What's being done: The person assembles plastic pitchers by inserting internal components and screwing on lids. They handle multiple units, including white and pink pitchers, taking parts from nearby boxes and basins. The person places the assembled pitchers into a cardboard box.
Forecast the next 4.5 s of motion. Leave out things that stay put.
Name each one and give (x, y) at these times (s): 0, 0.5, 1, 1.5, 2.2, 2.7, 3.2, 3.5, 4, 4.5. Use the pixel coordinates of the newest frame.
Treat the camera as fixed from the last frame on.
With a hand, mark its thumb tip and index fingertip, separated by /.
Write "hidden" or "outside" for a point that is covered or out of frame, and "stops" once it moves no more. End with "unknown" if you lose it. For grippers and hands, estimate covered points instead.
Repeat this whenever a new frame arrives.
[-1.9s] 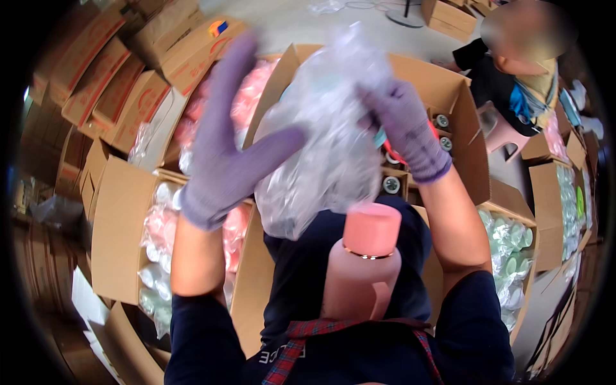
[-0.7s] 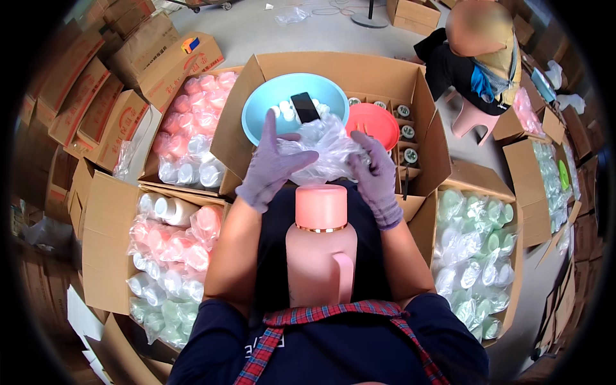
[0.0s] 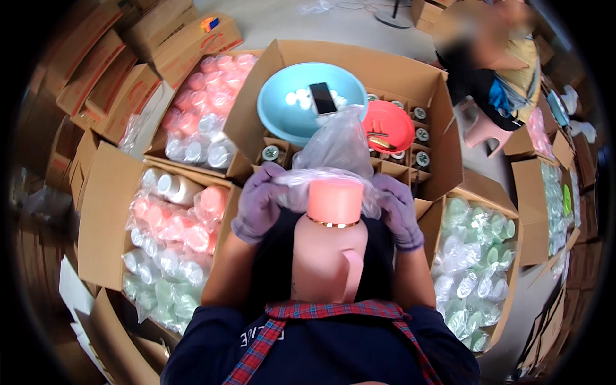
pink pitcher: (329, 245) (334, 250) (332, 250) (246, 255) (189, 187) (190, 199) (189, 185) stops
clear plastic bag: (332, 162) (327, 242) (331, 259) (238, 263) (180, 181) (187, 195) (189, 183) stops
white pitcher body: (182, 190) (182, 190) (182, 190) (182, 190) (182, 190) (182, 190) (184, 192) (158, 178) (342, 218) (330, 230)
white cup-shaped lid: (168, 185) (168, 185) (168, 185) (168, 185) (168, 185) (168, 185) (175, 186) (141, 173) (328, 283) hidden
left hand: (278, 183)/(284, 171) (292, 277)/(294, 274) (277, 300)/(283, 291) (245, 294)/(249, 286) (191, 206)/(186, 195) (183, 210)/(179, 211) (179, 205)/(174, 198) (149, 197)/(147, 186) (286, 233)/(293, 224) (256, 192)/(282, 171)
right hand: (380, 198)/(368, 192) (376, 293)/(371, 283) (354, 322)/(347, 315) (356, 309)/(342, 304) (357, 251)/(347, 244) (353, 193)/(348, 190) (361, 195)/(361, 197) (363, 204)/(351, 198) (366, 160)/(355, 151) (378, 216)/(386, 169)

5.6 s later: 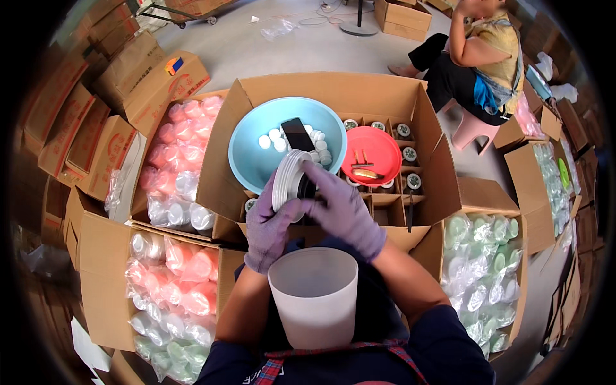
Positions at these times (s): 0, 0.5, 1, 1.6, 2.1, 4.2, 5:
white pitcher body: (316, 300) (316, 300) (316, 300) (314, 308) (199, 251) (314, 311) (314, 311)
white cup-shaped lid: hidden hidden hidden hidden (361, 304) (302, 175) (302, 175)
round threaded base with black center: (293, 184) (298, 185) (304, 180) (277, 173) stops
white stopper: hidden hidden hidden hidden (244, 227) (316, 164) (316, 164)
silver glass liner: (355, 212) (355, 212) (355, 212) (355, 212) (355, 212) (357, 197) (348, 180)
left hand: (290, 200)/(283, 169) (299, 205)/(284, 169) (301, 198)/(291, 170) (288, 292)/(291, 267) (151, 264)/(165, 248) (287, 243)/(265, 198) (304, 247)/(285, 183)
right hand: (308, 200)/(315, 164) (301, 209)/(312, 161) (315, 176)/(304, 201) (396, 278)/(388, 261) (346, 288)/(362, 249) (361, 207)/(362, 179) (402, 196)/(376, 175)

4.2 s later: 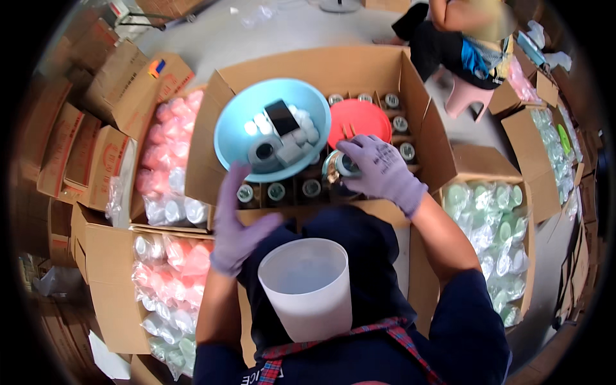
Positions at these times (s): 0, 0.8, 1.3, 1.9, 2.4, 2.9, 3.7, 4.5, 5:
white pitcher body: (307, 291) (307, 291) (341, 296) (402, 297) (389, 267) (322, 289) (318, 293) (318, 293) (309, 309)
round threaded base with black center: (265, 151) (265, 151) (265, 151) (265, 151) (265, 151) (265, 151) (238, 174) (297, 269) (297, 270)
silver glass liner: (344, 169) (326, 151) (374, 258) (370, 307) (340, 295) (306, 280) (298, 274) hidden hidden
left hand: (267, 222)/(241, 179) (279, 224)/(254, 160) (297, 342)/(263, 294) (376, 366)/(376, 321) (342, 338)/(313, 309) (297, 305)/(291, 275) (236, 194)/(229, 164) (267, 300)/(287, 275) (253, 243)/(256, 221)
right hand: (348, 179)/(345, 149) (384, 162)/(355, 143) (387, 280)/(376, 234) (394, 302)/(392, 273) (426, 290)/(434, 252) (312, 238)/(306, 218) (252, 186)/(233, 146) (330, 280)/(309, 267) (321, 314)/(308, 258)

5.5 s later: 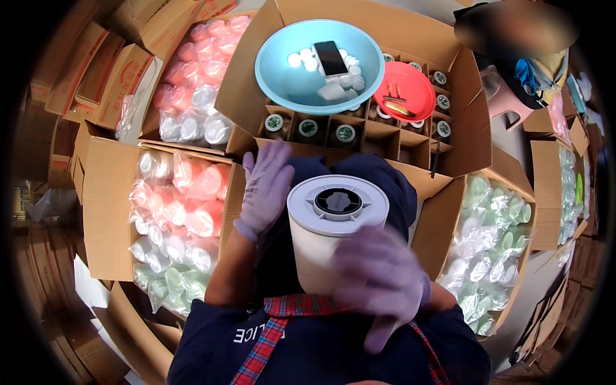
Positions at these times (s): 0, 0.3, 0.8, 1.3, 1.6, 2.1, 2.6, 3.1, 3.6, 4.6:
white pitcher body: (332, 250) (332, 258) (326, 265) (348, 294) (352, 305) (349, 266) (349, 245) (349, 262) (349, 299) (342, 297)
round threaded base with black center: (338, 204) (338, 207) (338, 220) (349, 304) (377, 309) (359, 250) (347, 247) (354, 261) (378, 301) (369, 304)
two-pronged tool: (395, 94) (395, 94) (395, 94) (395, 94) (395, 94) (395, 94) (387, 96) (428, 130) hidden hidden
left hand: (296, 198)/(310, 167) (294, 195)/(306, 166) (307, 205)/(325, 170) (341, 239)/(366, 238) (336, 263)/(337, 259) (308, 240)/(311, 246) (315, 203)/(323, 208) (333, 211)/(339, 217) (356, 250)/(353, 250) (376, 254)/(366, 256)
right hand: (361, 313)/(349, 240) (357, 320)/(352, 213) (350, 253)/(348, 184) (367, 321)/(339, 317) (393, 323)/(373, 313) (406, 205)/(400, 186) (381, 103)/(381, 90) (432, 131)/(428, 125) (391, 323)/(392, 315) (390, 333)/(381, 330)

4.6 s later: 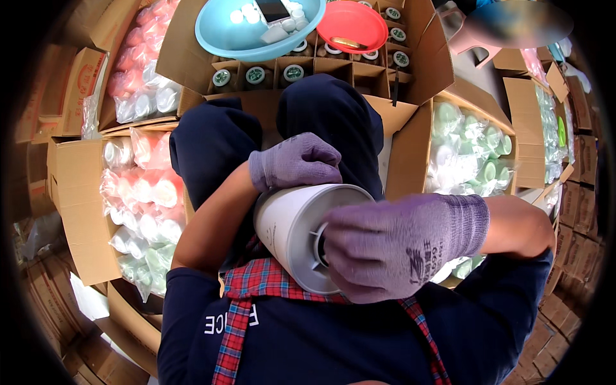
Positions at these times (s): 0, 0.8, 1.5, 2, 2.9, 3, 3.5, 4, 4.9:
white pitcher body: (300, 231) (293, 184) (269, 146) (264, 122) (267, 148) (266, 148) (264, 139) (263, 137) (272, 196)
white cup-shaped lid: (274, 34) (274, 34) (274, 34) (274, 34) (274, 34) (274, 34) (255, 36) (331, 22) (336, 159)
round threaded base with black center: (334, 239) (324, 163) (261, 112) hidden hidden hidden hidden hidden hidden
white stopper: (289, 25) (289, 25) (289, 25) (283, 29) (279, 73) (267, 107) (280, 111) (282, 104) hidden
silver glass liner: hidden hidden hidden (279, 120) (286, 138) hidden hidden hidden hidden
two-pronged tool: hidden (332, 151) (337, 9) (340, 17) (345, 33) stops
left hand: (333, 178)/(324, 184) (269, 154)/(271, 158) (246, 203)/(248, 193) (224, 147)/(218, 155) (259, 189)/(235, 187) (257, 189)/(235, 187) (253, 176)/(238, 180) (259, 175)/(239, 177) (298, 225)/(281, 215)
right hand: (361, 270)/(347, 265) (373, 171)/(351, 156) (322, 23)/(321, 17) (286, 35)/(286, 34) (296, 84)/(253, 51) (296, 135)/(252, 88) (256, 27)/(243, 16) (312, 3)/(285, 3) (315, 174)/(309, 123)

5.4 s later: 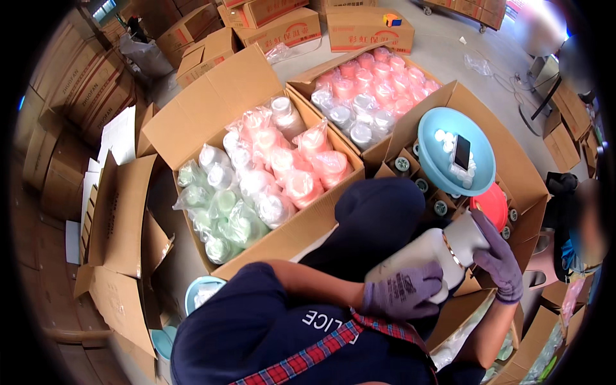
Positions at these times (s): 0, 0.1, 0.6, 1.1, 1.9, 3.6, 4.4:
white pitcher body: (416, 268) (417, 276) (416, 261) (422, 269) (433, 249) (411, 274) (431, 266)
white cup-shaped lid: (467, 238) (457, 246) (443, 242) (452, 238) (464, 227) (439, 233) (470, 237)
clear plastic bag: hidden hidden hidden (364, 73) (342, 82) (472, 198) (457, 261)
left hand: (432, 313)/(435, 295) (436, 317)/(439, 300) (432, 305)/(435, 290) (410, 174)/(409, 174) (343, 89)/(343, 85) (421, 176)/(424, 166) (361, 295)/(367, 291)
right hand: (471, 253)/(469, 219) (465, 251)/(469, 221) (443, 235)/(460, 217) (457, 244)/(466, 220) (482, 216)/(477, 207) (485, 227)/(489, 212) (403, 323)/(404, 310)

